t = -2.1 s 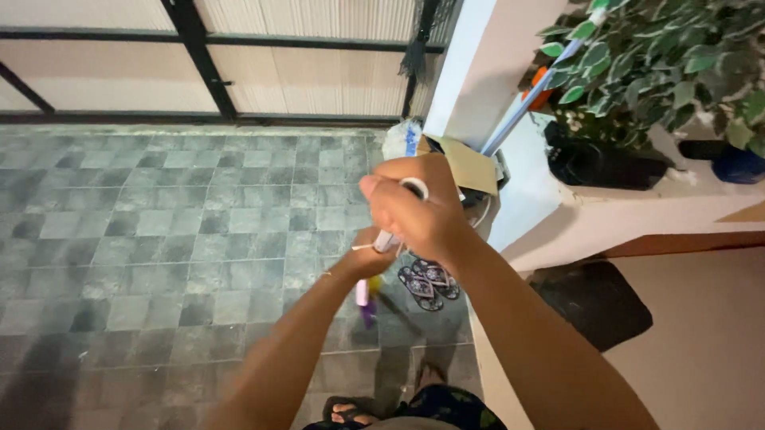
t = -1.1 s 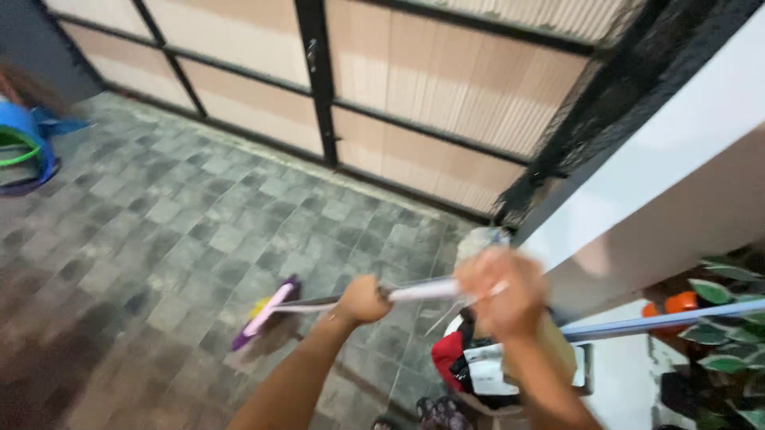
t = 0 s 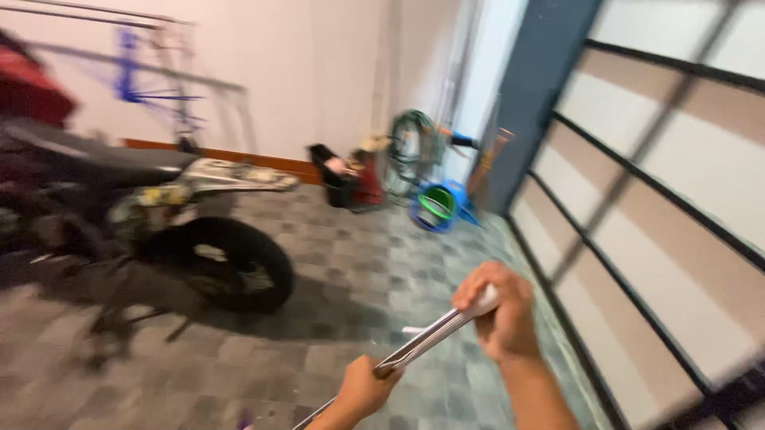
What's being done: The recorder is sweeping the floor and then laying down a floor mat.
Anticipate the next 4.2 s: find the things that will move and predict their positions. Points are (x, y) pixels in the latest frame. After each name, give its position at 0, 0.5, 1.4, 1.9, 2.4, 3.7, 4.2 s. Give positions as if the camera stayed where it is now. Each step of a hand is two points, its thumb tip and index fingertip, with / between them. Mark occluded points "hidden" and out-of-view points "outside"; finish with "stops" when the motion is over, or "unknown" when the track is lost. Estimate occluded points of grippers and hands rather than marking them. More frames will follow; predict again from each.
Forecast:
purple broom with a silver handle: (388, 365) (257, 421) (403, 327) (455, 292) (397, 267) (288, 242) (383, 189)
left hand: (402, 373)/(388, 379) outside (402, 351)/(396, 351) (466, 299)/(459, 317) (404, 278)/(403, 284) (296, 271)/(289, 270) (394, 204)/(392, 208)
right hand: (491, 270)/(483, 290) (317, 314)/(317, 331) (464, 234)/(472, 254) (502, 228)/(518, 247) (459, 197)/(462, 217) (332, 203)/(332, 209) (420, 150)/(418, 163)

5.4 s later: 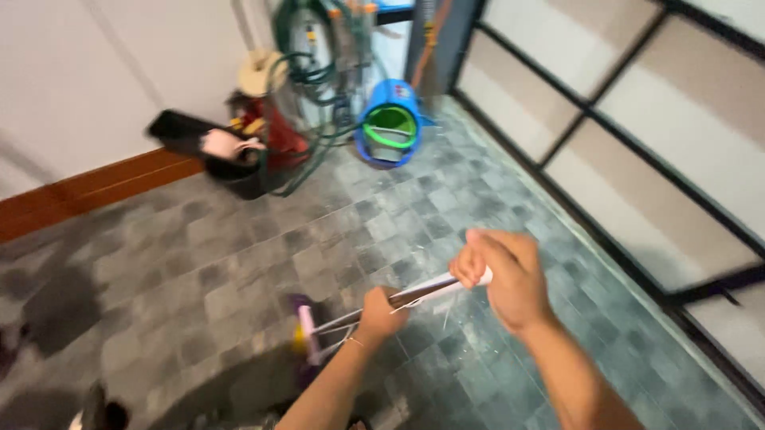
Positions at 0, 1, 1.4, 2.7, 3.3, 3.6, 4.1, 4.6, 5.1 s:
purple broom with a silver handle: (398, 300) outside outside (626, 321) outside (758, 248) outside outside outside
left hand: (408, 309)/(404, 305) outside outside (600, 327)/(595, 324) outside/(763, 360) (717, 288)/(705, 286) outside outside (737, 186)/(731, 185)
right hand: (478, 237)/(484, 274) outside outside (756, 385)/(738, 386) outside outside outside outside outside

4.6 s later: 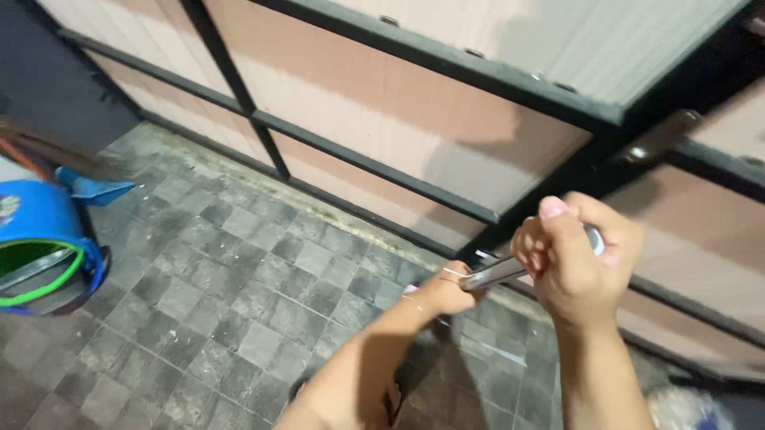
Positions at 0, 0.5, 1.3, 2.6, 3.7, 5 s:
purple broom with a silver handle: (475, 281) (389, 191) (271, 77) (171, 65) (47, 3) (177, 146)
left hand: (485, 294)/(478, 293) (388, 211)/(386, 207) (287, 100)/(287, 105) (168, 61)/(171, 70) (116, 30)/(123, 49) (232, 186)/(235, 190)
right hand: (545, 208)/(547, 250) (478, 149)/(474, 170) outside unknown

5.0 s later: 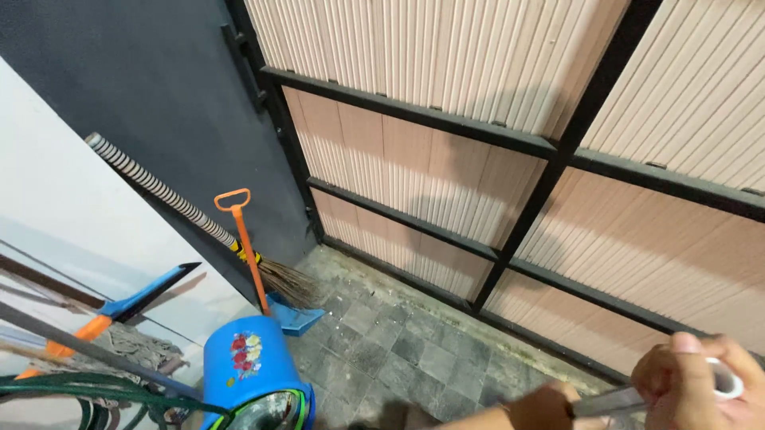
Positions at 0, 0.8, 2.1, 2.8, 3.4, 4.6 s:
purple broom with a silver handle: (588, 407) (552, 278) (378, 159) (365, 165) (364, 195) outside
left hand: (587, 423)/(571, 416) (579, 303)/(565, 317) (401, 186)/(395, 197) (400, 189)/(403, 194) (401, 196)/(382, 219) outside
right hand: (668, 330)/(662, 367) (593, 179)/(594, 206) (383, 66)/(390, 92) (355, 75)/(363, 102) (348, 138)/(349, 91) outside

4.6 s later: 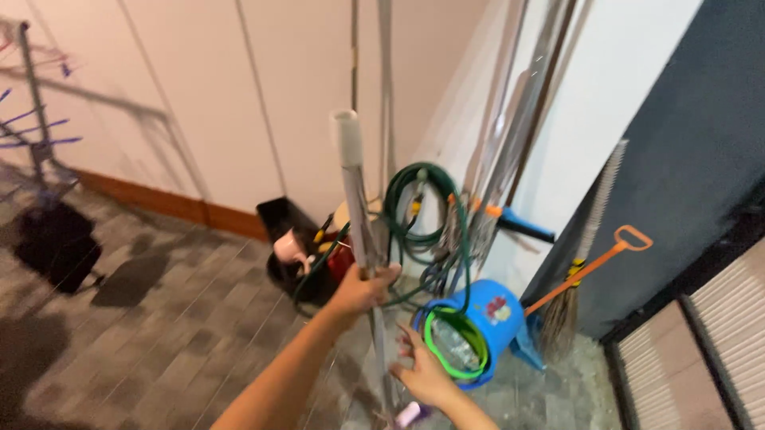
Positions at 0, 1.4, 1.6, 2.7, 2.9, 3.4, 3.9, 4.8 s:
purple broom with a silver handle: (371, 281) (234, 268) (90, 339) hidden hidden hidden hidden hidden
left hand: (399, 274)/(396, 284) (242, 249)/(250, 273) (105, 301)/(132, 326) unknown
right hand: (393, 370)/(398, 326) (278, 314)/(267, 297) (189, 376)/(176, 358) unknown

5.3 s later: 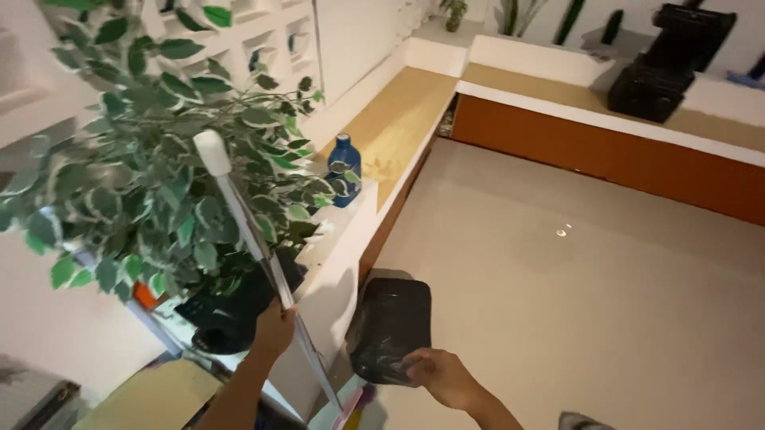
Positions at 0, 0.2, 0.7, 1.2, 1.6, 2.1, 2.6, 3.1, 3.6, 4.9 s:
left hand: (294, 306)/(287, 298) (283, 304)/(274, 305) (268, 299)/(260, 312) (270, 305)/(259, 321) (363, 273)/(356, 282) (578, 219)/(565, 221) outside outside unknown
right hand: (411, 369)/(407, 364) (411, 366)/(403, 361) (413, 366)/(407, 361) (445, 343)/(438, 337) (551, 288)/(542, 281) (742, 274)/(729, 269) outside outside unknown

